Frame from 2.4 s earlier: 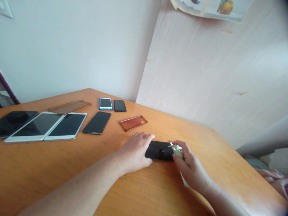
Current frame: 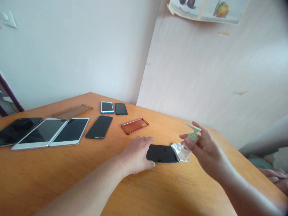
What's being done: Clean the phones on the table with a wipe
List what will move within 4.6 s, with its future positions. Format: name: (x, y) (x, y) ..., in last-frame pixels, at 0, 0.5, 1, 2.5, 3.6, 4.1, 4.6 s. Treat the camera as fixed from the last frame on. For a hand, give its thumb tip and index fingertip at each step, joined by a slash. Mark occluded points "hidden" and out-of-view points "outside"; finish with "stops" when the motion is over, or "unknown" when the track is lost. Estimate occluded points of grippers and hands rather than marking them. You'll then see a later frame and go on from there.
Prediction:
small clear pump bottle: (189, 144) (168, 121) (147, 108) (138, 109) stops
white wipe: (180, 152) (180, 152) (180, 152) (177, 150) (192, 157) (194, 158) (196, 159)
left hand: (153, 165)/(154, 141) (155, 168)/(154, 145) (159, 170)/(154, 144) (151, 164)/(150, 139) (152, 170)/(148, 151) (152, 171)/(148, 152) (153, 172)/(148, 152)
right hand: (189, 138)/(193, 124) (167, 116)/(171, 109) (143, 105)/(148, 101) (179, 152)/(177, 150) (190, 155)/(185, 147) (174, 165)/(169, 155) (172, 167)/(169, 152)

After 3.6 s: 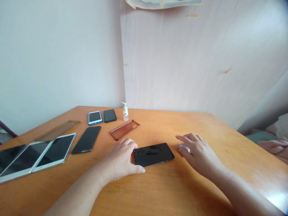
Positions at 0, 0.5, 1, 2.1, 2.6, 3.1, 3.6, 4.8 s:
white wipe: (184, 148) (188, 148) (191, 149) (191, 149) (191, 149) (191, 149) (191, 149) (185, 148)
right hand: (182, 147)/(177, 140) (166, 161)/(161, 152) (165, 164)/(160, 149) (152, 159)/(153, 146) (163, 160)/(162, 148) (163, 167)/(161, 153) (154, 167)/(152, 153) (187, 154)/(183, 148)

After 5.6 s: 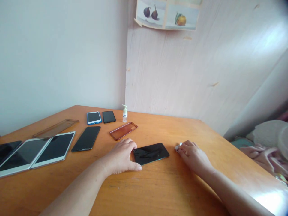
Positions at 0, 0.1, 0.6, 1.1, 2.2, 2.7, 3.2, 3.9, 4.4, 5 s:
white wipe: (179, 147) (176, 148) (161, 149) (158, 149) (150, 155) (152, 152) (155, 148) (153, 147) (147, 151) (149, 149)
black smartphone: (151, 154) (151, 154) (149, 154) (148, 155) (156, 152) (155, 151) (155, 152) (156, 153) (157, 152) (158, 152)
left hand: (140, 170)/(137, 153) (140, 170)/(137, 153) (141, 170)/(137, 152) (142, 170)/(138, 153) (147, 169)/(142, 154) (143, 167)/(141, 153) (145, 169)/(142, 154) (146, 170)/(142, 154) (147, 169)/(143, 154) (145, 170)/(143, 145)
right hand: (179, 148)/(177, 153) (177, 147)/(176, 152) (163, 158)/(157, 155) (158, 160)/(154, 152) (153, 161)/(149, 159) (149, 163)/(147, 158) (151, 159)/(148, 153) (152, 157)/(148, 148) (150, 159)/(144, 149) (150, 160)/(143, 150)

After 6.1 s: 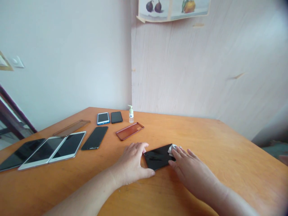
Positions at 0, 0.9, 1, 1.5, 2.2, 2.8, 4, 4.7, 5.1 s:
white wipe: (173, 149) (169, 150) (169, 150) (166, 148) (146, 158) (156, 157) (168, 157) (171, 152) (165, 156)
left hand: (151, 175)/(148, 148) (151, 174)/(149, 150) (151, 174)/(149, 150) (152, 174)/(149, 151) (153, 173)/(149, 148) (153, 173)/(149, 148) (153, 175)/(150, 150) (153, 175)/(150, 150) (160, 167)/(152, 150)
right hand: (171, 165)/(168, 153) (169, 162)/(165, 151) (168, 162)/(165, 150) (167, 157)/(163, 148) (151, 173)/(145, 158) (161, 171)/(156, 156) (172, 171)/(167, 156) (175, 147)/(175, 149) (171, 149)/(169, 152)

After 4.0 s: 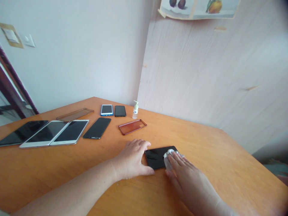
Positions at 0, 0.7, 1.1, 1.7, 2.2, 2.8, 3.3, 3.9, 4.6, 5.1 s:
white wipe: (168, 158) (173, 153) (168, 156) (161, 157) (163, 162) (156, 162) (180, 146) (159, 155) (161, 151) (161, 147)
left hand: (152, 173)/(151, 148) (152, 173)/(151, 148) (161, 166)/(154, 148) (154, 142)/(155, 152) (160, 153)/(157, 144) (160, 154)/(153, 154) (156, 159)/(153, 151) (149, 168)/(152, 149) stops
right hand: (172, 172)/(167, 157) (179, 149)/(178, 151) (175, 151)/(172, 153) (174, 150)/(167, 155) (176, 151)/(170, 159) (163, 165)/(158, 153) (184, 148)/(182, 146) (160, 173)/(154, 160) (161, 169)/(157, 156) (162, 160)/(157, 150)

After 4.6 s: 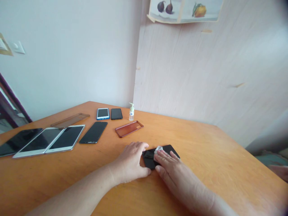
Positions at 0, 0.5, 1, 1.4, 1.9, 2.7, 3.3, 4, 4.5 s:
white wipe: (158, 151) (158, 147) (152, 150) (149, 151) (146, 155) (166, 151) (157, 154) (156, 148) (151, 149)
left hand: (148, 171)/(149, 150) (148, 170)/(149, 149) (148, 170)/(149, 147) (148, 170)/(149, 145) (147, 168)/(149, 145) (148, 171)/(149, 148) (149, 171)/(149, 149) (149, 171)/(149, 147) (149, 170)/(148, 142)
right hand: (158, 168)/(154, 156) (158, 160)/(154, 150) (153, 163)/(148, 153) (152, 165)/(147, 152) (150, 175)/(144, 158) (165, 168)/(161, 154) (159, 171)/(154, 156) (157, 161)/(153, 150) (153, 161)/(149, 150)

